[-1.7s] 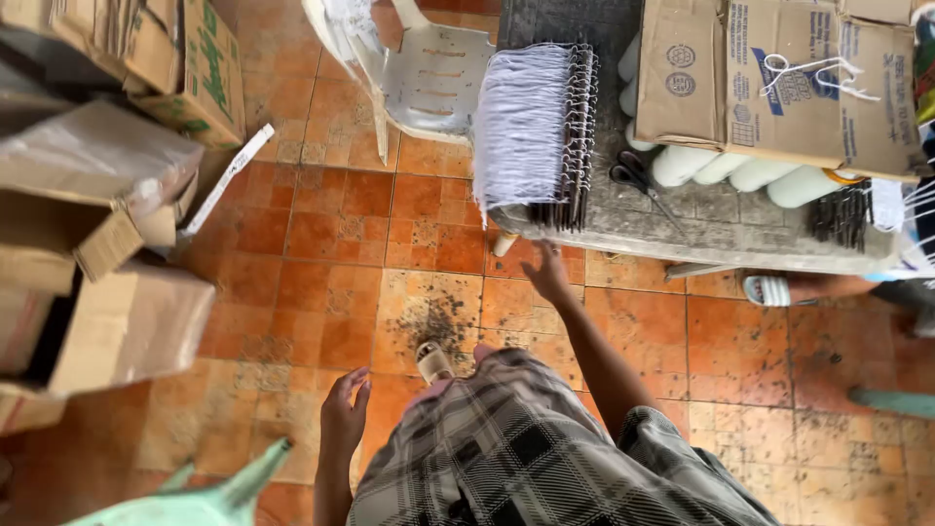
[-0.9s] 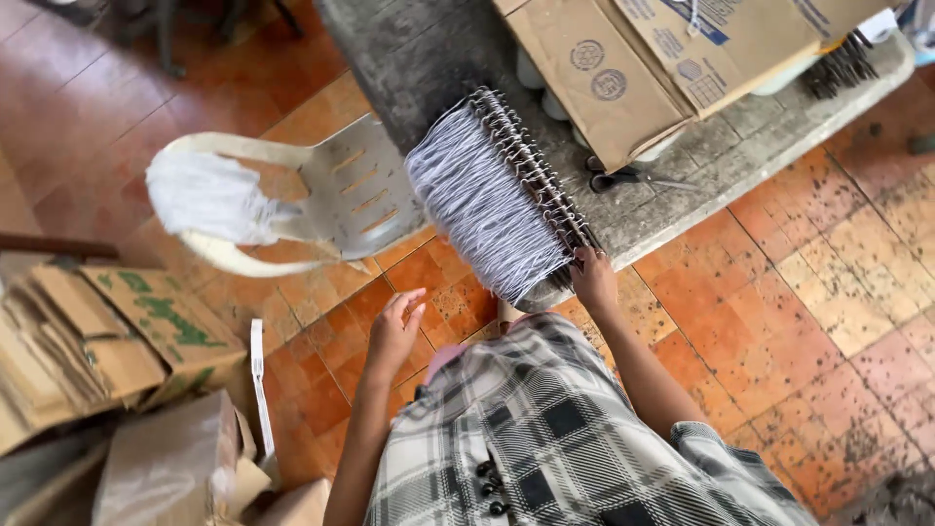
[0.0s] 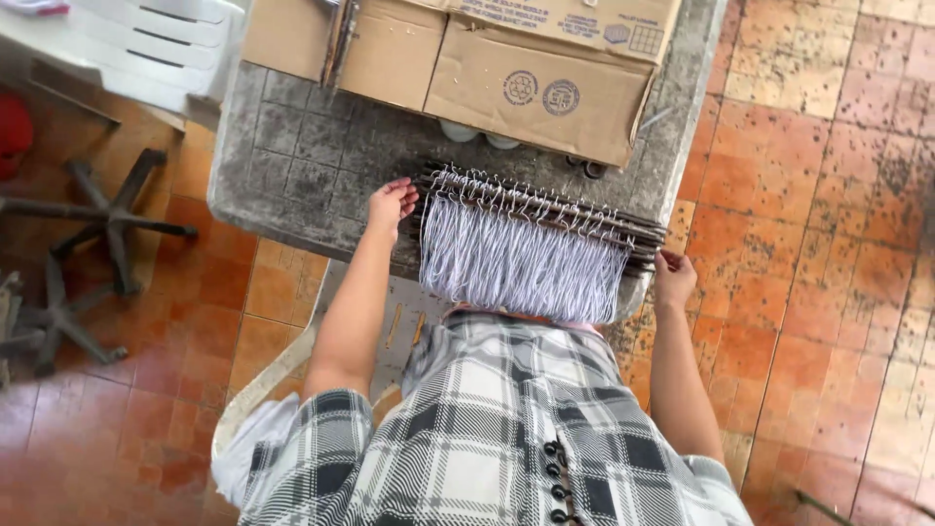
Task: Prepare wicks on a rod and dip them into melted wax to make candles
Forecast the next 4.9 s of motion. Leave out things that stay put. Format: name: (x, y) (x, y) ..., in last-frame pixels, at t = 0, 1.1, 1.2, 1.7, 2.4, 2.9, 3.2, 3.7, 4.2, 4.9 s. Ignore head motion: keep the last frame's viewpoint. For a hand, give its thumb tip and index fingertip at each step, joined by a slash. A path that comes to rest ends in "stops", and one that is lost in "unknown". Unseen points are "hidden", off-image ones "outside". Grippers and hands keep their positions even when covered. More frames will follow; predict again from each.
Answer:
wooden rod with white wicks: (538, 221) (540, 223) (539, 226) (539, 235) (591, 267) (734, 402) (807, 478) outside outside outside
left hand: (404, 189)/(409, 182) (418, 181)/(414, 184) (416, 178)/(415, 182) (410, 192)/(414, 194) (419, 188)/(434, 196) (555, 277)/(564, 283) (665, 349)/(670, 358) (793, 410)/(790, 419) (842, 408)/(837, 418) (855, 413)/(851, 425)
right hand: (654, 257)/(661, 253) (666, 258)/(677, 263) (667, 256)/(682, 263) (671, 266)/(703, 273) (760, 327)/(792, 335) (881, 488)/outside outside outside outside outside

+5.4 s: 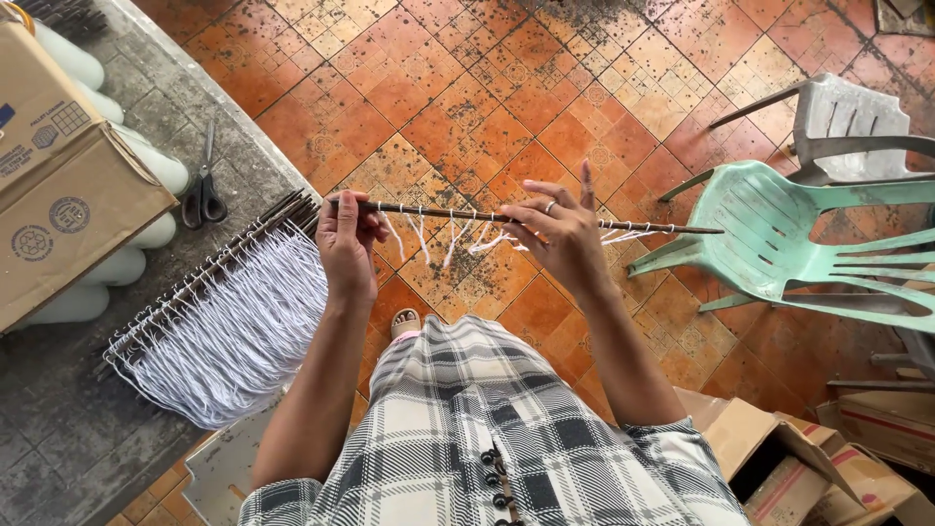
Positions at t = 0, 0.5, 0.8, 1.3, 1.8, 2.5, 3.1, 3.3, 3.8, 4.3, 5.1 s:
wooden rod with white wicks: (526, 219) (536, 223) (537, 225) (536, 215) (567, 222) (584, 193) (601, 192) (586, 190) (583, 199) (577, 186) (550, 170)
left hand: (343, 194)/(363, 200) (353, 205)/(374, 208) (359, 211)/(380, 212) (351, 217)/(373, 217) (371, 228)/(392, 225) (356, 204)/(378, 200) (349, 205)/(372, 199) (338, 208)/(361, 204) (346, 215)/(368, 213) (321, 212)/(345, 208) (285, 216)/(311, 209)
right hand: (503, 228)/(501, 215) (465, 229)/(462, 214) (443, 233)/(442, 214) (464, 261)/(467, 252) (410, 249)/(412, 242) (463, 280)/(459, 273) (451, 266)/(453, 265) (451, 303)/(447, 295) (508, 209)/(504, 195) (473, 286)/(478, 283) (508, 242)/(511, 233)

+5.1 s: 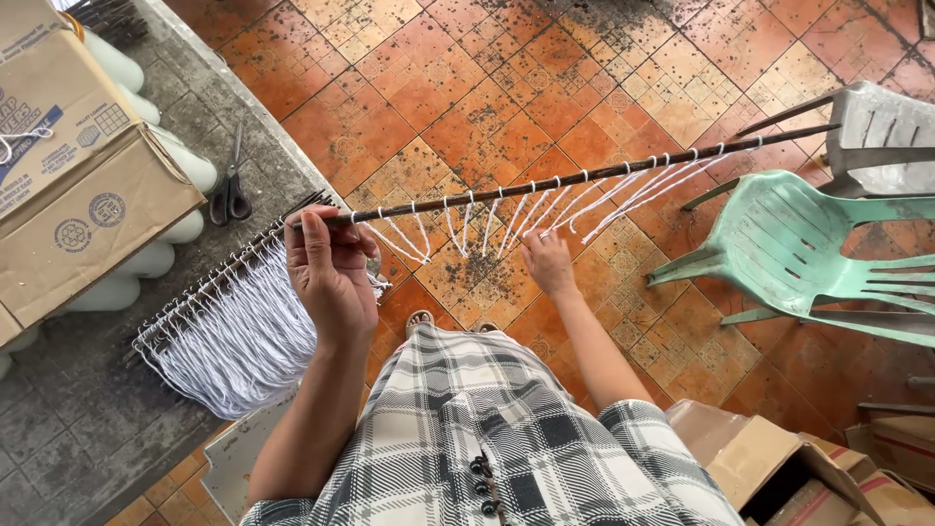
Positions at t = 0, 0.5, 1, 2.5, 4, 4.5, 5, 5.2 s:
wooden rod with white wicks: (562, 180) (539, 184) (542, 184) (531, 194) (528, 196) (549, 202) (539, 199) (540, 198)
left hand: (304, 220)/(329, 213) (305, 227)/(326, 224) (302, 227)/(323, 224) (294, 235)/(315, 231) (295, 239)/(316, 235) (286, 240)/(308, 236) (298, 230)/(319, 227) (310, 223)/(331, 222)
right hand: (523, 249)/(527, 240) (616, 202)/(625, 169) (587, 211)/(616, 166) (654, 206)/(689, 161) (606, 223)/(631, 185) (566, 213)/(568, 218) (587, 268)/(589, 264) (613, 241)/(625, 230)

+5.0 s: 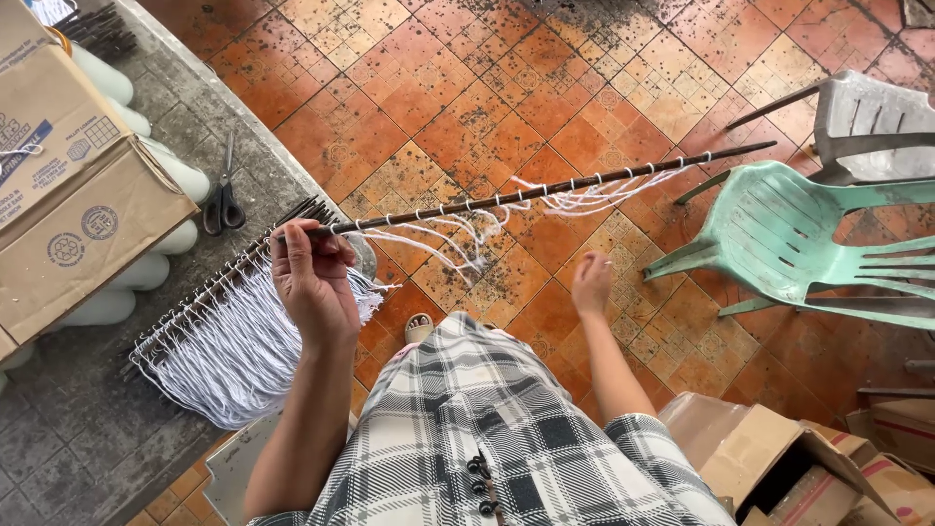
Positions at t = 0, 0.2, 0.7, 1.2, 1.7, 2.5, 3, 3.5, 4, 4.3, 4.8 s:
wooden rod with white wicks: (529, 193) (530, 192) (530, 182) (495, 187) (490, 191) (484, 203) (490, 212) (491, 219) (483, 218) (477, 216) (456, 216)
left hand: (290, 232)/(311, 228) (302, 224)/(323, 222) (295, 215)/(318, 211) (301, 211)/(322, 210) (295, 208)/(317, 207) (289, 219)/(309, 218) (285, 234)/(257, 215) (398, 258)/(389, 218) (352, 254)/(328, 213) (335, 248)/(318, 209) (325, 238)/(322, 229)
right hand: (582, 263)/(584, 258) (606, 234)/(617, 222) (540, 286)/(549, 274) (480, 263)/(489, 259) (530, 233)/(532, 225) (507, 213)/(508, 188) (515, 214)/(509, 203) (509, 223)/(507, 209) (505, 222)/(499, 206) (494, 223)/(490, 205) (475, 223)/(471, 204)

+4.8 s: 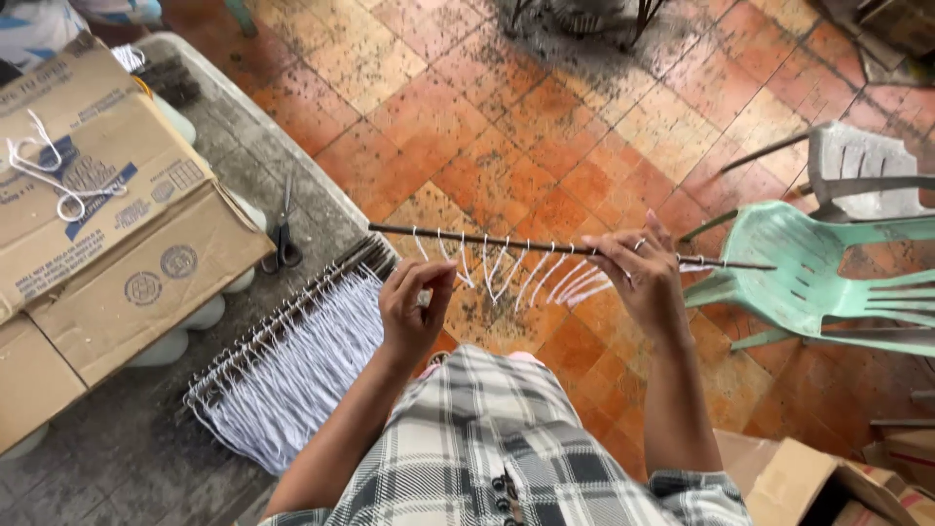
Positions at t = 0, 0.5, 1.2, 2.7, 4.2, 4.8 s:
wooden rod with white wicks: (570, 248) (585, 217) (631, 147) (673, 129) (609, 115) (613, 90)
left hand: (455, 269)/(457, 261) (563, 224)/(571, 212) (619, 139)/(612, 137) (661, 137)/(652, 136) (592, 124)/(581, 121) (593, 100)/(582, 98)
right hand: (589, 254)/(586, 237) (601, 228)/(607, 210) (644, 155)/(653, 143) (697, 135)/(696, 113) (737, 128)/(748, 124) (576, 164)/(577, 154)

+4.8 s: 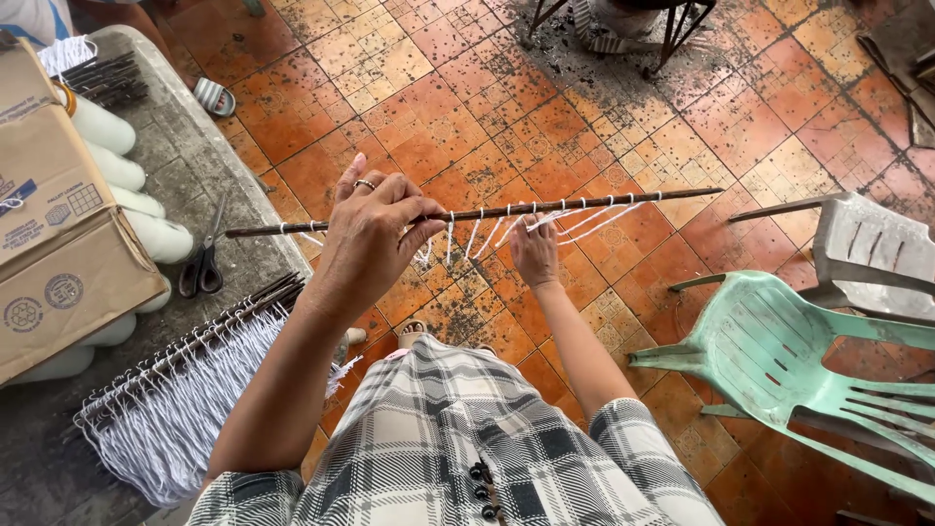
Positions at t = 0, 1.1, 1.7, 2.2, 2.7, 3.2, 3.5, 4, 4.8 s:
wooden rod with white wicks: (475, 213) (449, 226) (468, 204) (473, 187) (460, 179) (457, 172) (466, 183) (483, 159) (573, 96)
left hand: (448, 223)/(437, 217) (433, 234)/(424, 228) (360, 234)/(357, 238) (425, 240)/(426, 218) (386, 236)/(377, 219) (377, 248)/(379, 239) (315, 182)/(305, 179) (318, 113)/(319, 87) (552, 110)/(545, 101)
right hand: (511, 233)/(514, 223) (549, 223)/(545, 207) (552, 217)/(549, 204) (563, 209)/(565, 197) (564, 210)/(566, 199) (559, 210)/(561, 202) (546, 211)/(546, 202) (554, 181)/(554, 168) (646, 98)/(646, 85)

